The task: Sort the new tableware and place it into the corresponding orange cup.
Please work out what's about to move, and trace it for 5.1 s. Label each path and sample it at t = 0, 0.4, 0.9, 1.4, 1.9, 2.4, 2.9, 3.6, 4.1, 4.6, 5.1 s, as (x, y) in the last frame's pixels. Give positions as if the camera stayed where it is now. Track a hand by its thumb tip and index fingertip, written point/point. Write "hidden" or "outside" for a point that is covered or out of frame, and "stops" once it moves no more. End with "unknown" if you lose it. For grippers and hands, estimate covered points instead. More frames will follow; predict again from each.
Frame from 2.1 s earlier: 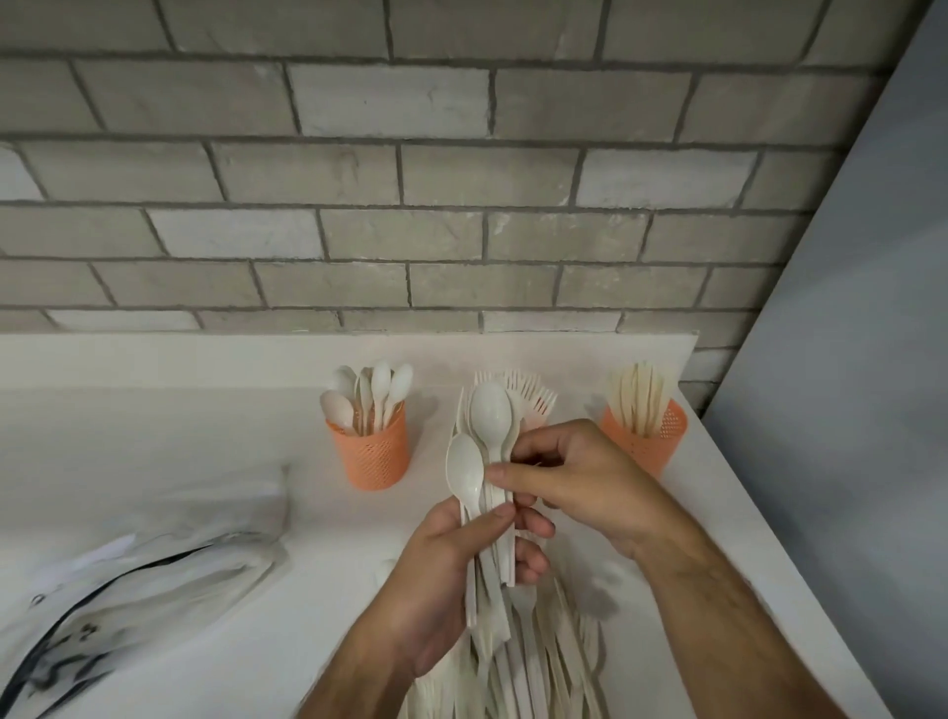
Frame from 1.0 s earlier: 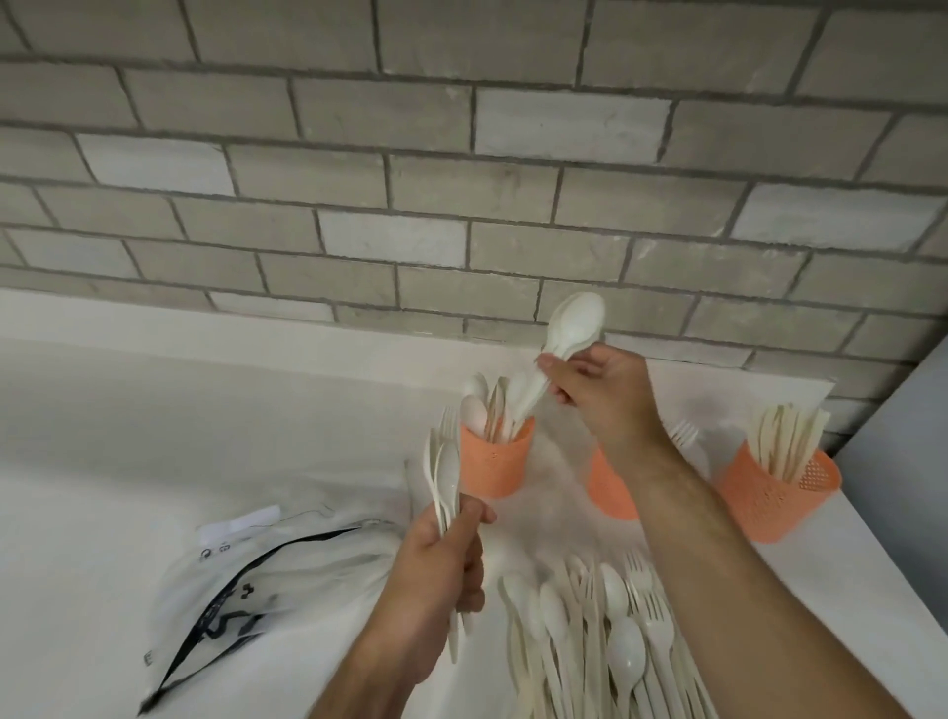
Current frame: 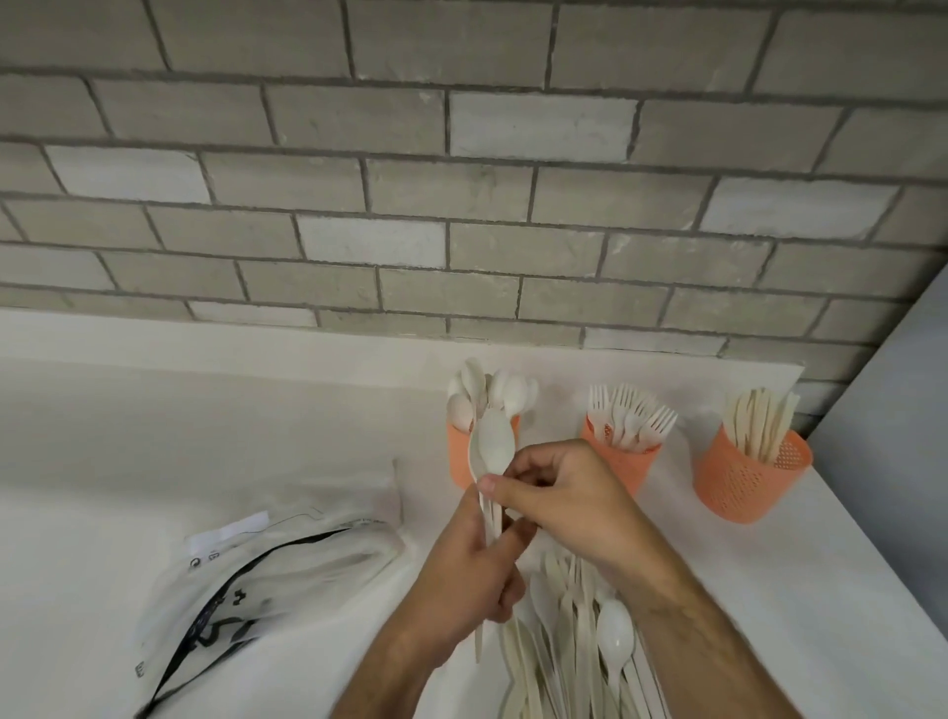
white plastic spoons: (492, 477) (539, 478) (516, 368) hidden hidden hidden hidden hidden hidden hidden hidden
white plastic fork: hidden (500, 490) (441, 506) (486, 490) (652, 374) hidden hidden hidden hidden hidden hidden
cream plastic knife: hidden hidden hidden (480, 578) (513, 545) (584, 521) (771, 379) hidden hidden hidden hidden
bunch of white plastic cutlery: hidden hidden hidden hidden hidden hidden hidden (714, 702) (709, 710) (703, 712) (760, 625)
left hand: (536, 512)/(532, 477) (523, 497)/(540, 500) (456, 511)/(476, 522) (496, 490)/(528, 497) (524, 515)/(553, 527) (598, 498)/(630, 484) (553, 520)/(582, 505) (471, 553)/(495, 533) (443, 598)/(474, 561) (445, 599)/(477, 562) (519, 555)/(540, 532)
right hand: (473, 483)/(487, 495) (513, 483)/(517, 496) (504, 366)/(517, 363) (480, 486)/(486, 492) (645, 376)/(662, 375) (597, 533)/(585, 522) (763, 408)/(774, 396) (771, 509)/(759, 507) (664, 687)/(698, 697) (650, 682)/(675, 668) (744, 663)/(735, 685)

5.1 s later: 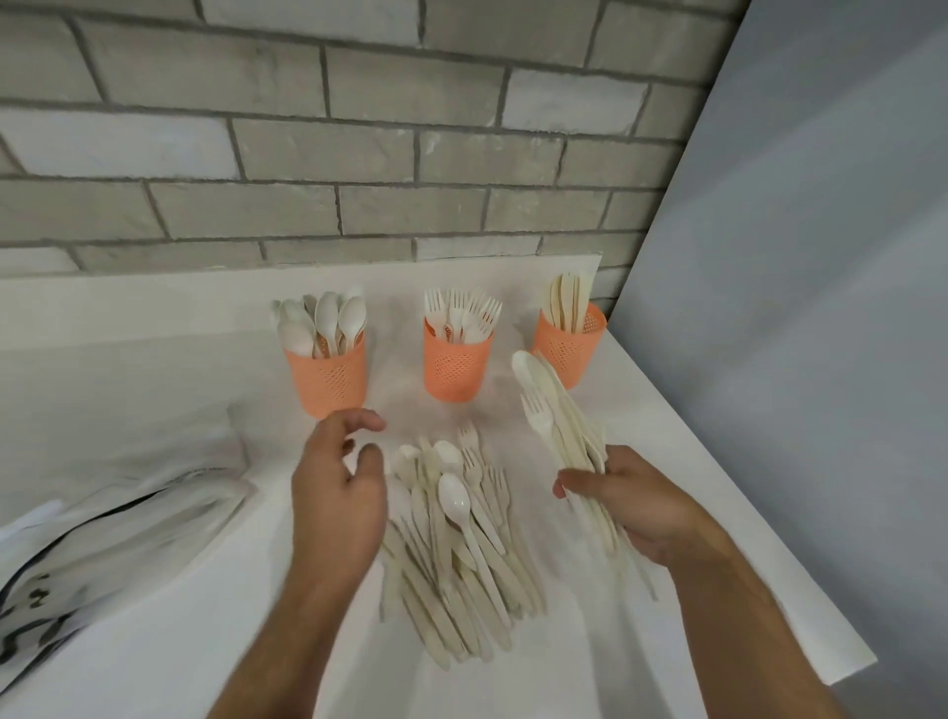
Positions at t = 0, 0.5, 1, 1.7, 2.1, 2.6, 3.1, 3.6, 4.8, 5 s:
bunch of white plastic cutlery: (575, 452) (491, 390) (486, 404) (442, 401) (449, 394) (427, 396) (400, 407) (391, 414) (397, 416) (394, 407)
cream plastic knife: hidden hidden hidden (582, 356) (575, 295) hidden hidden hidden hidden hidden
white plastic fork: hidden hidden hidden (505, 467) (512, 466) (498, 445) (486, 258) hidden hidden hidden
white plastic spoon: hidden hidden hidden (422, 358) (436, 351) (405, 346) (380, 356) (377, 360) (373, 355) (370, 354)
left hand: (368, 450)/(384, 423) (512, 376)/(530, 383) (504, 394)/(517, 386) (471, 373)/(479, 377) (483, 371)/(493, 375) (455, 365)/(480, 377) (435, 401)/(442, 386) (428, 405)/(435, 389) (425, 401)/(441, 391) (419, 389)/(437, 380)
right hand: (565, 481)/(558, 498) (496, 418)/(476, 399) (514, 439)/(467, 404) (574, 320)/(567, 314) (581, 245)/(578, 234) (479, 463)/(494, 454) (474, 269)/(480, 266) (520, 367)/(508, 358) (481, 331)/(478, 326) (427, 459)/(433, 450)

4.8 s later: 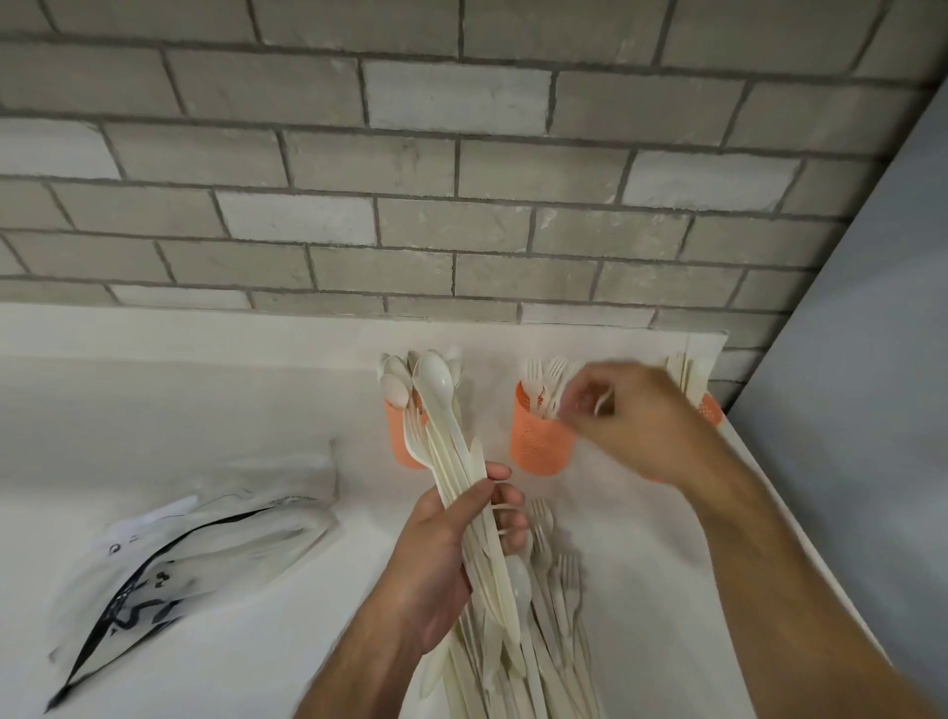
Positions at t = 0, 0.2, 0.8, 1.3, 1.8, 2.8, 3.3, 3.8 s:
bunch of white plastic cutlery: (467, 489) (466, 480) (471, 482) (499, 497) (517, 482) (529, 468) (545, 476) (441, 474)
cream plastic knives: hidden (498, 543) (547, 431) (545, 439) (567, 431) (698, 382) hidden hidden
white plastic spoon: (452, 427) (449, 425) (471, 434) (501, 432) (535, 430) (544, 429) (565, 429) (529, 352)
cream plastic knives: hidden hidden hidden hidden (513, 467) (522, 454) (542, 455) (439, 452)
white plastic fork: hidden hidden hidden hidden (499, 474) (513, 457) (530, 465) (428, 477)
left hand: (494, 483)/(513, 475) (491, 469)/(511, 462) (496, 488)/(511, 493) (527, 491)/(543, 458) (536, 486)/(558, 480) (547, 481)/(559, 471) (560, 483)/(576, 478) (462, 477)/(490, 490)
right hand: (565, 417)/(562, 412) (486, 545)/(495, 536) (518, 471)/(513, 459) (505, 463)/(502, 478) (543, 434)/(529, 453) (714, 347)/(713, 337) (596, 410)/(588, 398) (534, 356)/(531, 360)

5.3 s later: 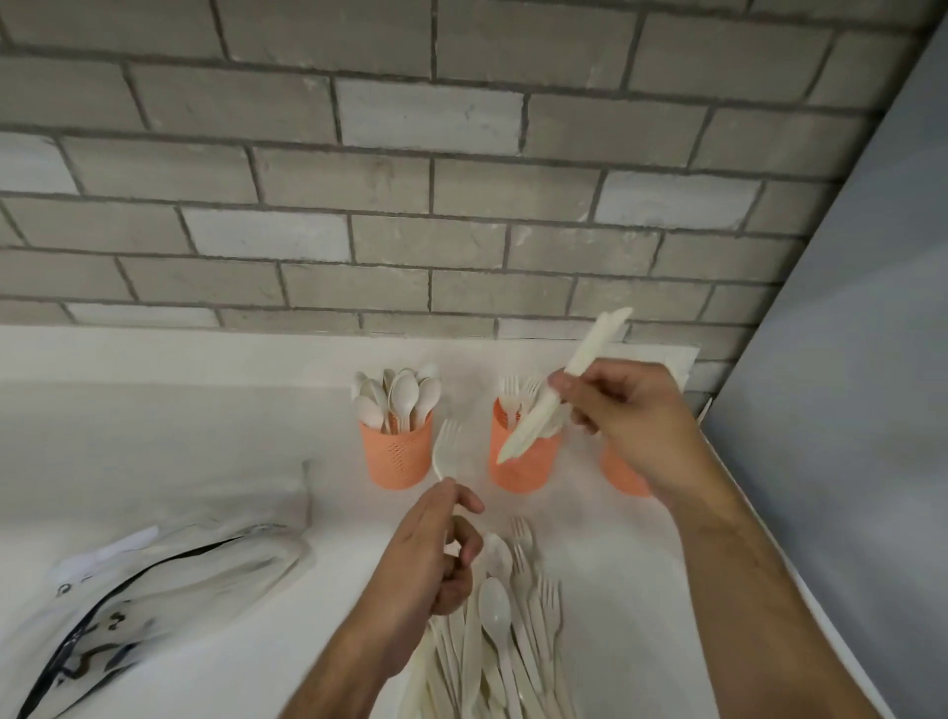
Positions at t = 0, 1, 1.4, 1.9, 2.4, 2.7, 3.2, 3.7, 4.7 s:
white plastic fork: (447, 497) (522, 477) (539, 374) hidden hidden hidden hidden hidden hidden
bunch of white plastic cutlery: hidden hidden (538, 645) (538, 645) (534, 654) (532, 658) (552, 648) (599, 626) (533, 536)
white plastic spoon: hidden hidden hidden hidden hidden hidden hidden (547, 589) (503, 488)
left hand: (455, 483)/(482, 514) (520, 492)/(541, 520) (366, 531)/(385, 525) (346, 600)/(363, 586) (352, 613)/(367, 601) (353, 611)/(369, 602) (351, 611)/(368, 601) (386, 579)/(400, 569) (562, 501)/(563, 486)
right hand: (557, 378)/(554, 393) (531, 458)/(523, 450) (557, 345)/(552, 338) (570, 428)/(558, 419) (486, 641)/(534, 636) (491, 661)/(524, 645) (505, 636)/(530, 628) (577, 626)/(570, 632) (539, 538)/(535, 507)

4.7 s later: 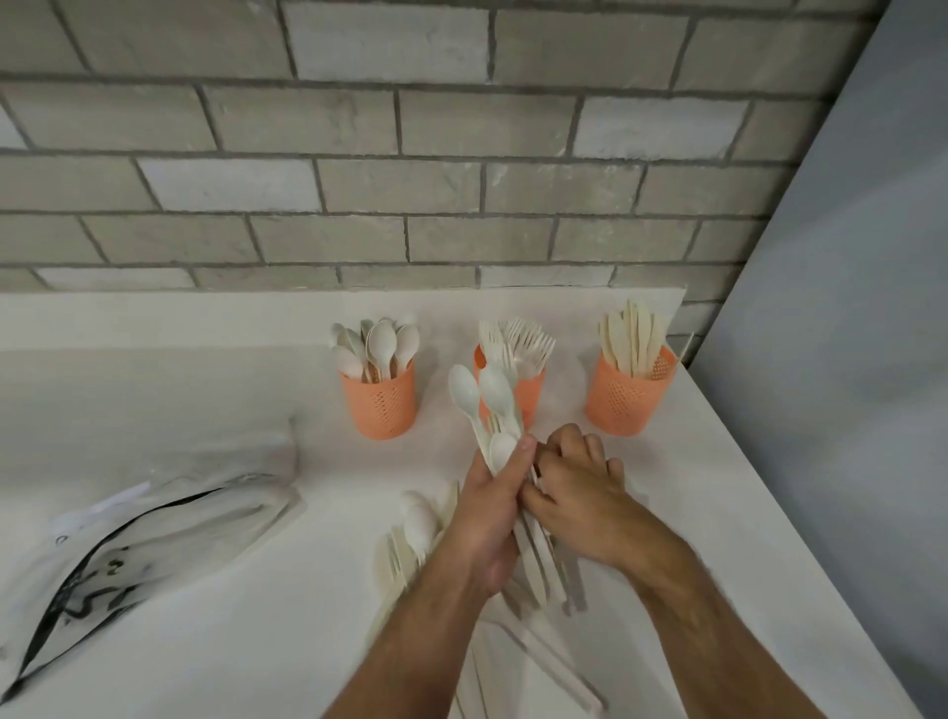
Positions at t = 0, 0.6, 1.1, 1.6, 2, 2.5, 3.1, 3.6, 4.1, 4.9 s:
bunch of white plastic cutlery: (514, 474) (500, 468) (423, 464) (347, 473) (346, 471) (352, 460) (335, 461) (362, 450) (342, 465) (371, 455)
white plastic spoon: (504, 422) (519, 426) (466, 396) (379, 346) (358, 361) hidden hidden hidden hidden hidden
white plastic spoon: (512, 482) (504, 496) (418, 485) (335, 504) (334, 498) (369, 469) (401, 323) hidden hidden hidden
white plastic spoon: (478, 427) (481, 424) (386, 420) (297, 445) (291, 436) (308, 434) (289, 435) (327, 421) (403, 312) hidden
left hand: (536, 436)/(539, 423) (533, 449)/(524, 424) (437, 436)/(443, 435) (350, 453)/(353, 442) (342, 432)/(351, 439) (355, 433)/(366, 407) (341, 445)/(350, 436) (371, 446)/(378, 416) (346, 462)/(353, 464) (366, 429)/(381, 425)
right hand: (516, 473)/(513, 446) (517, 431)/(518, 437) (460, 390)/(466, 388) (374, 334)/(387, 296) (347, 522)/(359, 504) (360, 492)/(374, 461) (399, 335)/(402, 333) (315, 434)/(329, 428) (400, 310)/(410, 317) (366, 492)/(372, 480)

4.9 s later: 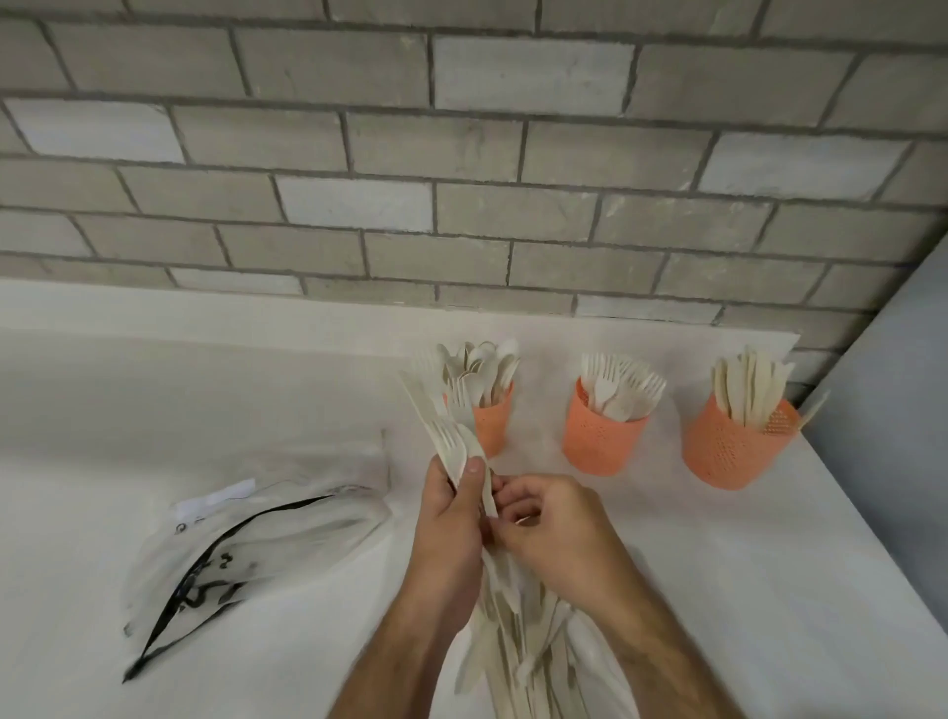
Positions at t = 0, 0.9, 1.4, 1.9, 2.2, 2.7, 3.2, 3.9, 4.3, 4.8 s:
bunch of white plastic cutlery: (471, 482) (514, 478) (522, 477) (527, 480) (552, 484) (601, 513) (548, 523) (538, 503) (525, 500) hidden
cream plastic knives: hidden (563, 481) (630, 520) (813, 353) (768, 373) hidden hidden hidden hidden hidden
white plastic forks: hidden hidden (520, 449) (528, 458) (555, 463) (617, 462) (626, 426) (578, 497) (586, 473) (553, 503)
cream plastic knife: hidden hidden hidden hidden (531, 449) (588, 460) (550, 469) (528, 456) (518, 458) (518, 443)
left hand: (479, 459)/(492, 456) (529, 457)/(539, 444) (524, 441)/(536, 435) (537, 458)/(541, 435) (568, 475)/(576, 452) (610, 481)/(634, 500) (560, 469)/(583, 507) (548, 474)/(577, 459) (526, 466)/(550, 460) (551, 464)/(568, 485)
right hand: (477, 524)/(486, 514) (553, 511)/(542, 500) (592, 566)/(592, 564) (773, 389)/(786, 371) (757, 356)/(756, 336) (605, 456)/(595, 466) (619, 410)/(617, 432) (553, 500)/(551, 507) (575, 477)/(558, 457) (545, 514)/(535, 506)

